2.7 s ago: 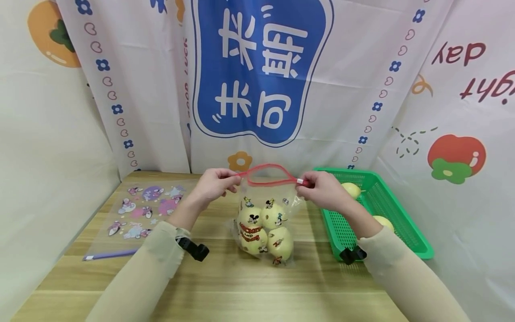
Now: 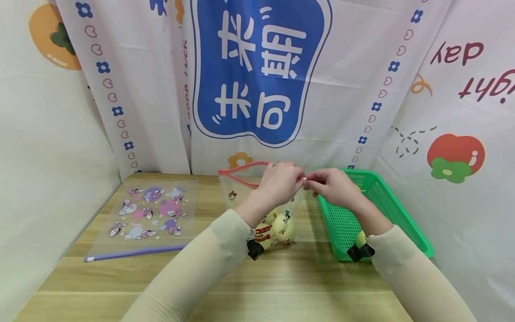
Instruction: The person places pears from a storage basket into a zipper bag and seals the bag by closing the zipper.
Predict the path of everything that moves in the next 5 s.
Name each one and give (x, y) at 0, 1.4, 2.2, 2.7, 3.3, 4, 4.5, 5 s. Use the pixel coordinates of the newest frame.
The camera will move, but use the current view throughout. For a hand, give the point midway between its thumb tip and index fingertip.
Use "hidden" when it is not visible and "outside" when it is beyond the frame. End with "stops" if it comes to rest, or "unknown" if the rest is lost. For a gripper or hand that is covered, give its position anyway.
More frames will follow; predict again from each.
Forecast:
red-zipper Mickey bag of pears: (267, 213) (263, 214) (263, 214) (263, 214) (262, 214) (262, 214) (262, 213) (263, 200)
left hand: (298, 181) (275, 182) (248, 179) (230, 179) (214, 179) (213, 189) (212, 190) (213, 176)
right hand: (297, 184) (298, 186) (300, 187) (301, 187) (301, 187) (300, 186) (297, 197) (301, 182)

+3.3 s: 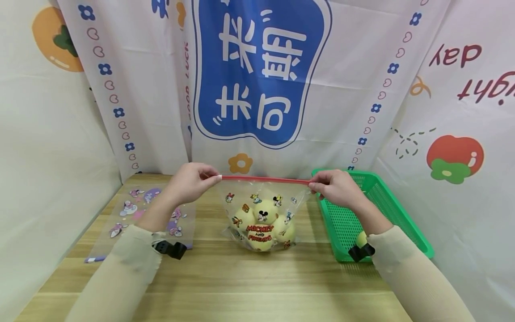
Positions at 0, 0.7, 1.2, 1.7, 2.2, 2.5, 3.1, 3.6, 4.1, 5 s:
red-zipper Mickey bag of pears: (263, 215) (263, 214) (263, 213) (264, 198) (264, 179) (265, 173) (265, 170) stops
left hand: (214, 179) (213, 190) (213, 191) (214, 177) (222, 159) (224, 154) (225, 151) (226, 155) (217, 157) (166, 238)
right hand: (302, 188) (300, 187) (297, 198) (301, 183) (298, 165) (295, 160) (292, 159) (288, 163) (285, 161) (268, 211)

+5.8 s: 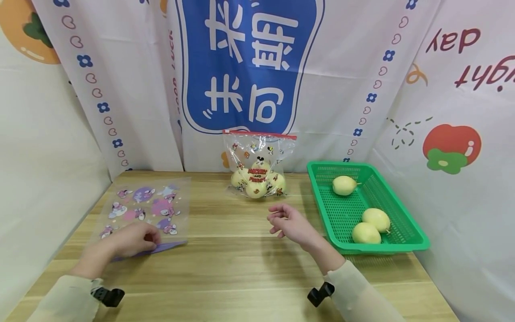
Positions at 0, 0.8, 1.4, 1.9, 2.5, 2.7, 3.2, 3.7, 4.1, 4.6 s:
purple-zipper cartoon bag: (143, 215) (190, 243) (225, 233) (222, 232) (234, 213) (234, 216) (233, 224) (232, 225) (230, 225) (225, 227)
left hand: (151, 245) (226, 216) (244, 200) (242, 199) (201, 176) (212, 178) (225, 184) stops
right hand: (262, 215) (245, 219) (243, 212) (239, 205) (268, 194) (268, 197) (265, 200) (283, 185) (324, 177) unknown

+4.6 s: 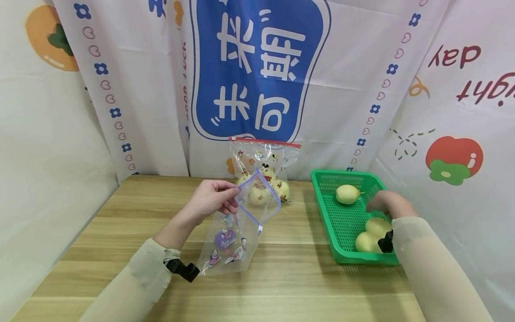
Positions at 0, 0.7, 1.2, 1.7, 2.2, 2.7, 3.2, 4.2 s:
yellow pear: (378, 228) (377, 229) (374, 225) (371, 207) (350, 177) (304, 170) (269, 186) (254, 213)

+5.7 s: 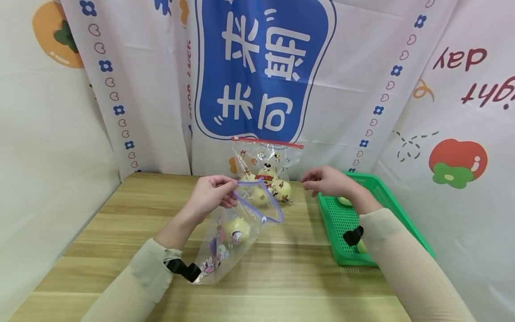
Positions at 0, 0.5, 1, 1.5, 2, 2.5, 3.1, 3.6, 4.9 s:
yellow pear: (361, 246) (361, 246) (361, 246) (361, 246) (369, 246) (368, 242) (360, 210) (344, 174) (268, 186)
right hand: (295, 185) (332, 200) (348, 223) (356, 235) (358, 239) (357, 233) (353, 206) (339, 170) (260, 183)

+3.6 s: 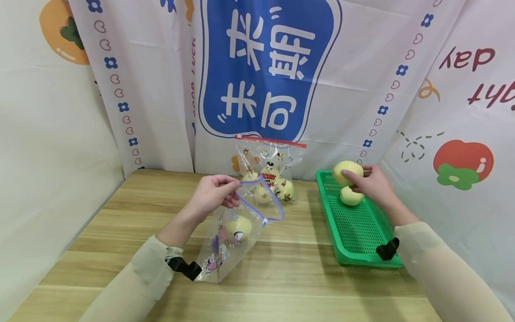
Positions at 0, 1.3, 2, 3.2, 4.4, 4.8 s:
purple-zipper cartoon bag: (234, 231) (234, 231) (230, 231) (222, 224) (228, 230) (227, 229)
yellow pear: (238, 228) (238, 228) (235, 234) (208, 245) (218, 254) (218, 254)
yellow pear: (348, 174) (272, 184) (248, 206) (227, 230) stops
left hand: (234, 185) (233, 183) (233, 183) (228, 176) (228, 181) (229, 182)
right hand: (343, 169) (263, 182) (242, 199) (240, 206) (322, 175) (339, 176)

